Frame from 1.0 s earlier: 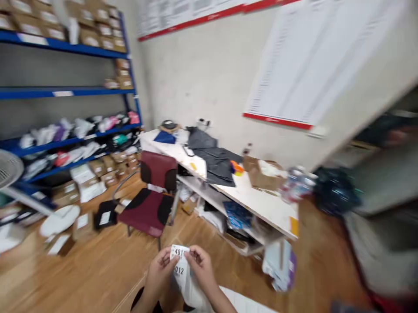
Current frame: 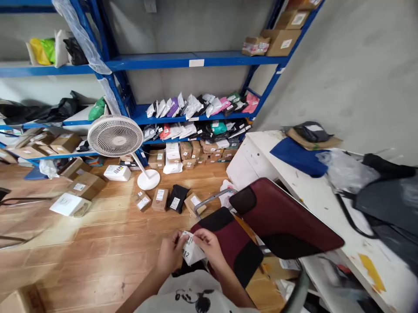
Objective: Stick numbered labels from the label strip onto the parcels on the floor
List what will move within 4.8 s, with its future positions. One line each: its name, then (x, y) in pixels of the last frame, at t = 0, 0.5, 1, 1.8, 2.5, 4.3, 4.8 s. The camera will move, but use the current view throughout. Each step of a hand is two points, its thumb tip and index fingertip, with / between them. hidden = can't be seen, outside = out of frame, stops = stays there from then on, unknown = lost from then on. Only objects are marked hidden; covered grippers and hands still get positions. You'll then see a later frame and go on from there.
strip of numbered labels: (190, 250) (170, 216) (143, 204) (154, 211) (176, 217) (178, 223) (176, 219)
label 4011: (187, 239) (170, 207) (146, 197) (156, 206) (180, 210) hidden hidden
label 4012: (186, 254) (168, 217) (142, 204) (154, 210) (178, 214) (180, 219) (178, 212)
label 4013: (168, 284) (148, 235) (138, 209) (153, 213) (176, 218) (180, 223) (178, 217)
label 4014: hidden hidden hidden (152, 215) (174, 221) (178, 227) (177, 220)
left hand: (187, 235)/(182, 244) (172, 207)/(171, 212) (145, 198)/(146, 203) (156, 207)/(157, 208) (179, 213)/(180, 213) (179, 220)/(180, 220) (177, 213)/(178, 213)
right hand: (193, 237)/(194, 237) (174, 205)/(175, 208) (149, 196)/(151, 198) (158, 206)/(159, 206) (181, 210)/(182, 209) (203, 209)/(202, 208) (181, 212)/(181, 212)

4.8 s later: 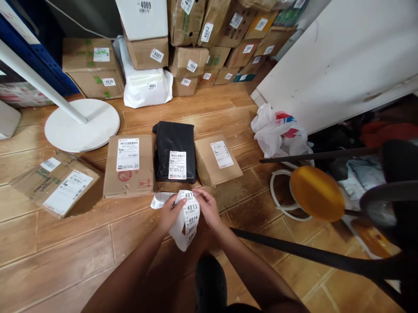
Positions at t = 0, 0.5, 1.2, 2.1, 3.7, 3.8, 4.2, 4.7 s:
strip of numbered labels: (187, 219) (181, 225) (168, 233) (152, 226) (94, 286) (94, 285) (78, 275) (78, 268)
label 4013: (191, 209) (183, 214) (173, 215) (155, 208) hidden (135, 201) stops
label 4014: (193, 221) (183, 226) (173, 226) (153, 222) (101, 258) (101, 257) (82, 249) (80, 245)
label 4001: hidden (182, 236) (171, 239) (149, 235) (97, 276) (98, 276) (80, 266) (81, 264)
left hand: (186, 199)/(187, 199) (181, 199)/(180, 204) (173, 218)/(173, 217) (152, 206)/(157, 209) (93, 267)/(97, 270) (94, 267)/(99, 268) (70, 258)/(83, 255) (68, 250)/(83, 253)
right hand: (196, 195)/(193, 192) (186, 200)/(186, 198) (178, 181)/(181, 185) (160, 204)/(163, 203) unknown

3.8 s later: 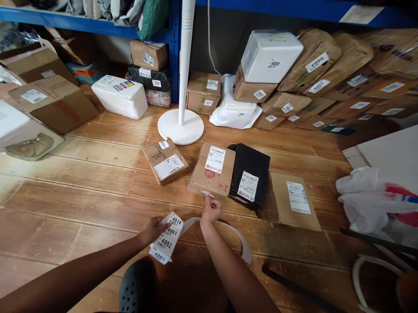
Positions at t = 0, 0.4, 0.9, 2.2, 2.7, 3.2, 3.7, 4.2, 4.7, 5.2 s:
strip of numbered labels: (167, 237) (167, 223) (167, 218) (162, 228) (198, 195) hidden hidden hidden hidden hidden
label 4014: (175, 221) (172, 206) (172, 203) hidden hidden hidden hidden hidden hidden hidden
label 4001: (170, 232) (169, 217) (169, 216) (171, 219) hidden hidden hidden hidden hidden hidden
left hand: (173, 224)/(169, 228) (169, 208)/(169, 211) (169, 201)/(168, 210) (162, 214)/(159, 218) (193, 183)/(188, 195) unknown
right hand: (206, 193)/(205, 197) (178, 205)/(178, 204) (178, 201)/(177, 200) (170, 184)/(174, 181) (194, 194)/(196, 188) unknown

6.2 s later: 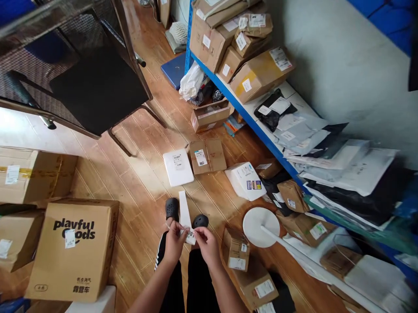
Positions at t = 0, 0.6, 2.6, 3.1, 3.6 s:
strip of numbered labels: (188, 233) (218, 230) hidden hidden (215, 198)
label 4001: (191, 235) (221, 227) hidden hidden hidden
left hand: (188, 228)/(184, 230) (220, 224)/(215, 229) unknown
right hand: (194, 230)/(193, 232) (225, 227)/(223, 228) (259, 195)/(259, 195) (254, 189)/(250, 189) (234, 190)/(228, 192)

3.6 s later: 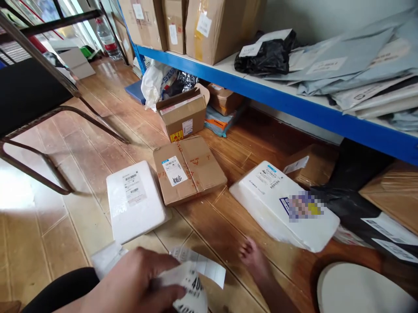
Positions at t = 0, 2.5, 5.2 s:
strip of numbered labels: (183, 287) outside hidden
left hand: (185, 287)/(182, 296) outside unknown
right hand: (251, 231)/(240, 240) (207, 200)/(205, 198) (157, 225)/(161, 227)

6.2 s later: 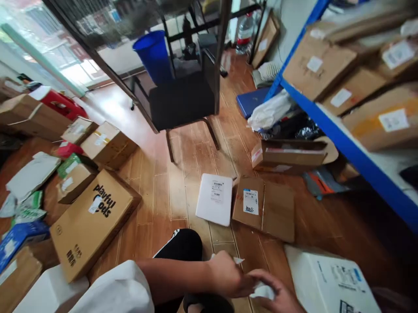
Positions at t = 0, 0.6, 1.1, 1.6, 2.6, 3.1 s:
strip of numbered labels: (261, 290) hidden hidden outside outside (10, 70)
label 4001: hidden hidden hidden outside outside (12, 79)

